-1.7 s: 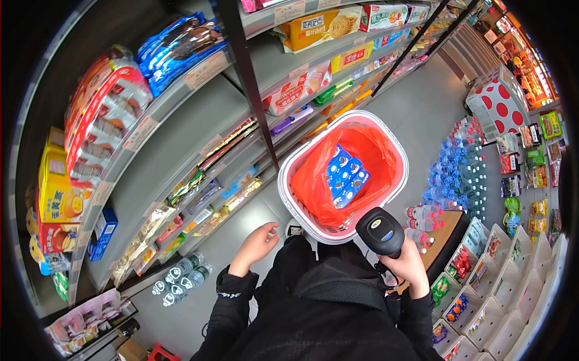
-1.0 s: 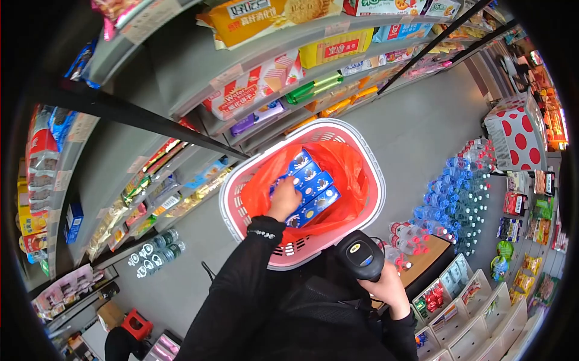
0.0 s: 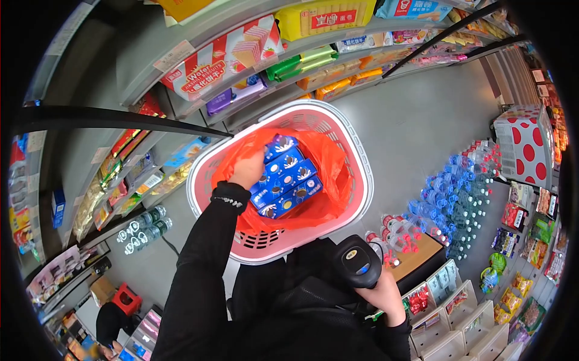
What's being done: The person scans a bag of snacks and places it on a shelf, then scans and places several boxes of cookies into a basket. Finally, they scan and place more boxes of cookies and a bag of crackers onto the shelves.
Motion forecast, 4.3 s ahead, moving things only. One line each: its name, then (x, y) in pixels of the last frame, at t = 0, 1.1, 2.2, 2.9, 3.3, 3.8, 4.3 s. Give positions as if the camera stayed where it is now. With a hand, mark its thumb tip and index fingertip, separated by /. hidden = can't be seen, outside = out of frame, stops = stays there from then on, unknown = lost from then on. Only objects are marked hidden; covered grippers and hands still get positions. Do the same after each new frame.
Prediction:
black handheld barcode scanner: (356, 262) (337, 288) (172, 329) (244, 350) (214, 338) (191, 342) (120, 302)
blue and white Oreo box: (275, 151) (258, 241) (154, 293) (183, 316) (176, 323) (166, 320) (139, 299)
left hand: (262, 161)/(260, 147) (229, 233)/(261, 222) (136, 299)/(153, 282) (166, 332)/(183, 303) (166, 338)/(177, 315) (157, 336)/(161, 312) (124, 312)/(132, 294)
right hand: (356, 287)/(359, 264) (335, 314)/(341, 291) (187, 348)/(176, 334) (246, 359)/(243, 352) (225, 350)/(218, 341) (202, 351)/(192, 344) (133, 317)/(120, 300)

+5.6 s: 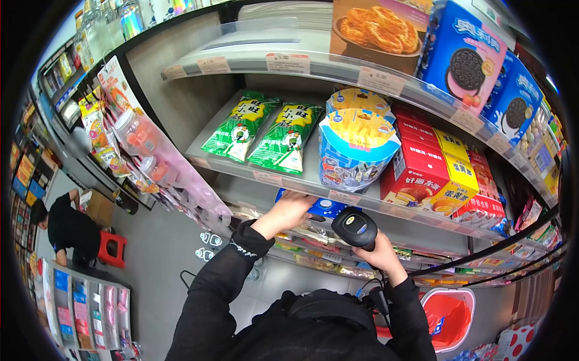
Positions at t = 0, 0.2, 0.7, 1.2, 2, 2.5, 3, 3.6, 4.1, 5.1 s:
black handheld barcode scanner: (355, 227) (358, 227) (356, 218) (350, 220) (380, 281) (406, 312) (446, 356) outside outside (451, 355)
left hand: (308, 218)/(317, 197) (306, 212)/(309, 195) (285, 186)/(284, 182) (280, 181)/(279, 179) (299, 286)/(302, 270) (332, 301)/(334, 290) (391, 340)/(394, 331) outside/(409, 354) (413, 360)/(414, 353) (430, 324)/(432, 319)
right hand: (356, 251)/(357, 230) (359, 250)/(359, 231) (354, 236)/(356, 227) (349, 241)/(349, 228) (383, 301)/(384, 283) (405, 332)/(408, 320) outside/(445, 360) outside outside outside/(450, 360)

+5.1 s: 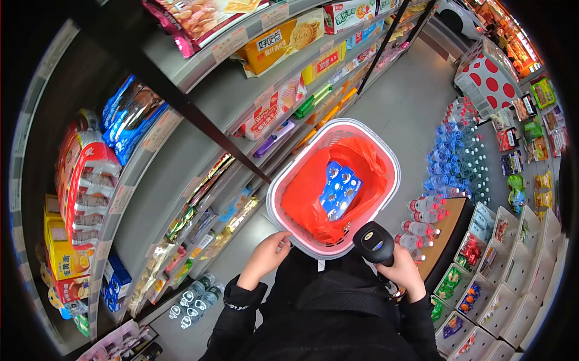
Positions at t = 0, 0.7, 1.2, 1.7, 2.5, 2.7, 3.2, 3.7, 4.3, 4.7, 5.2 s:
black handheld barcode scanner: (374, 243) (396, 201) (403, 199) (402, 201) (400, 205) (400, 202) (397, 202) (401, 188) (407, 202) (408, 209) (434, 169)
pink, white and blue Oreo box: hidden hidden hidden hidden hidden (313, 195) (319, 193) (341, 206) (341, 188) (355, 183) (384, 203)
left hand: (288, 245)/(289, 234) (326, 184)/(320, 178) (313, 180)/(305, 173) (314, 181)/(307, 175) (314, 189)/(308, 183) (322, 183)/(315, 175) (327, 186)/(313, 177) (341, 202)/(333, 201) (329, 186)/(338, 184) (345, 177)/(349, 176) (390, 208)/(376, 182)
right hand: (378, 265)/(380, 248) (408, 212)/(403, 202) (414, 207)/(406, 196) (412, 209)/(404, 195) (412, 213)/(407, 203) (413, 210)/(409, 200) (410, 210)/(405, 201) (416, 199)/(409, 188) (425, 206)/(408, 194) (425, 214)/(412, 205) (431, 193)/(428, 185)

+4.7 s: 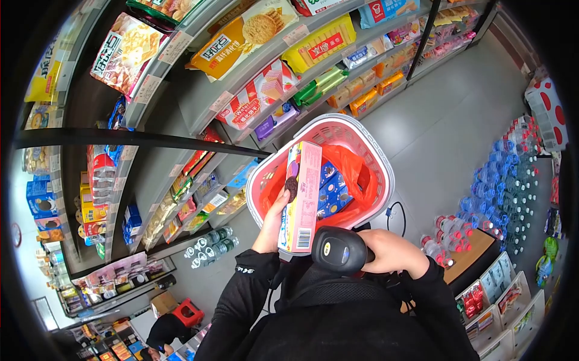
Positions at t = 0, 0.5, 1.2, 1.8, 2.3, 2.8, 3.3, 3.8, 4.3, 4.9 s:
black handheld barcode scanner: (339, 250) (400, 216) (263, 280) (263, 292) (201, 283) (164, 273) (141, 266) (130, 261) (131, 261) (139, 258)
pink, white and blue Oreo box: (300, 198) (314, 232) (230, 298) (239, 294) (195, 288) (165, 282) (145, 276) (137, 262) (126, 250) (128, 239)
left hand: (284, 190)/(301, 188) (313, 240)/(318, 204) (224, 303)/(236, 281) (221, 303)/(229, 285) unknown
right hand: (358, 266)/(350, 247) (379, 245)/(385, 233) (258, 300)/(268, 277) (264, 307)/(267, 296) unknown

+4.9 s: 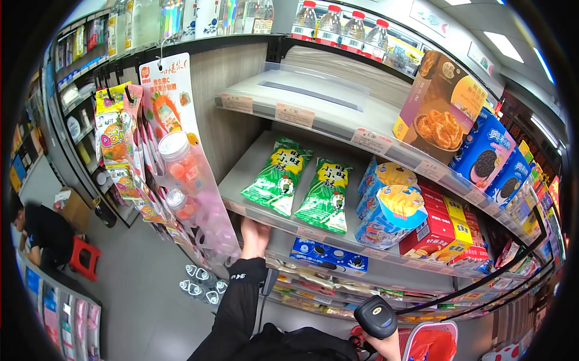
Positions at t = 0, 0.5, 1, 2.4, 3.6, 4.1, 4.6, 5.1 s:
black handheld barcode scanner: (375, 318) (378, 317) (378, 319) (392, 339) outside outside outside outside
left hand: (250, 209)/(255, 203) (250, 199)/(251, 196) (246, 199)/(244, 193) (284, 233)/(286, 222) outside outside outside (426, 357)/(427, 356)
right hand: (363, 336)/(372, 317) (365, 336)/(373, 318) (365, 336)/(369, 324) (380, 356)/(391, 337) outside outside outside outside

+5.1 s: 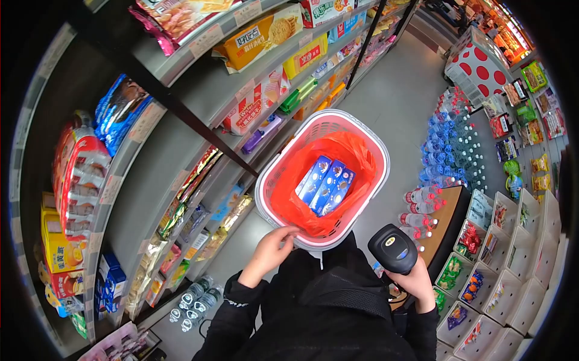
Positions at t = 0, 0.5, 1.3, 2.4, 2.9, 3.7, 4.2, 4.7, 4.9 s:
black handheld barcode scanner: (393, 249) (406, 198) (408, 181) (409, 182) (411, 187) (386, 210) (323, 282) (322, 299) (335, 308)
pink, white and blue Oreo box: (314, 180) (316, 175) (315, 171) (308, 178) (308, 179) (309, 218) (275, 223) (276, 237) (279, 241)
left hand: (292, 238)/(295, 229) (327, 183)/(314, 172) (320, 177)/(310, 165) (313, 179)/(305, 166) (319, 171)/(311, 166) (292, 209)/(308, 212) (254, 220)/(277, 220) (255, 235)/(280, 235) (257, 242)/(282, 238)
right hand: (388, 273)/(393, 254) (411, 216)/(407, 201) (416, 195)/(409, 183) (414, 194)/(410, 182) (415, 201)/(410, 185) (388, 234)/(384, 210) (339, 301)/(325, 275) (335, 320)/(322, 295) (349, 325)/(336, 302)

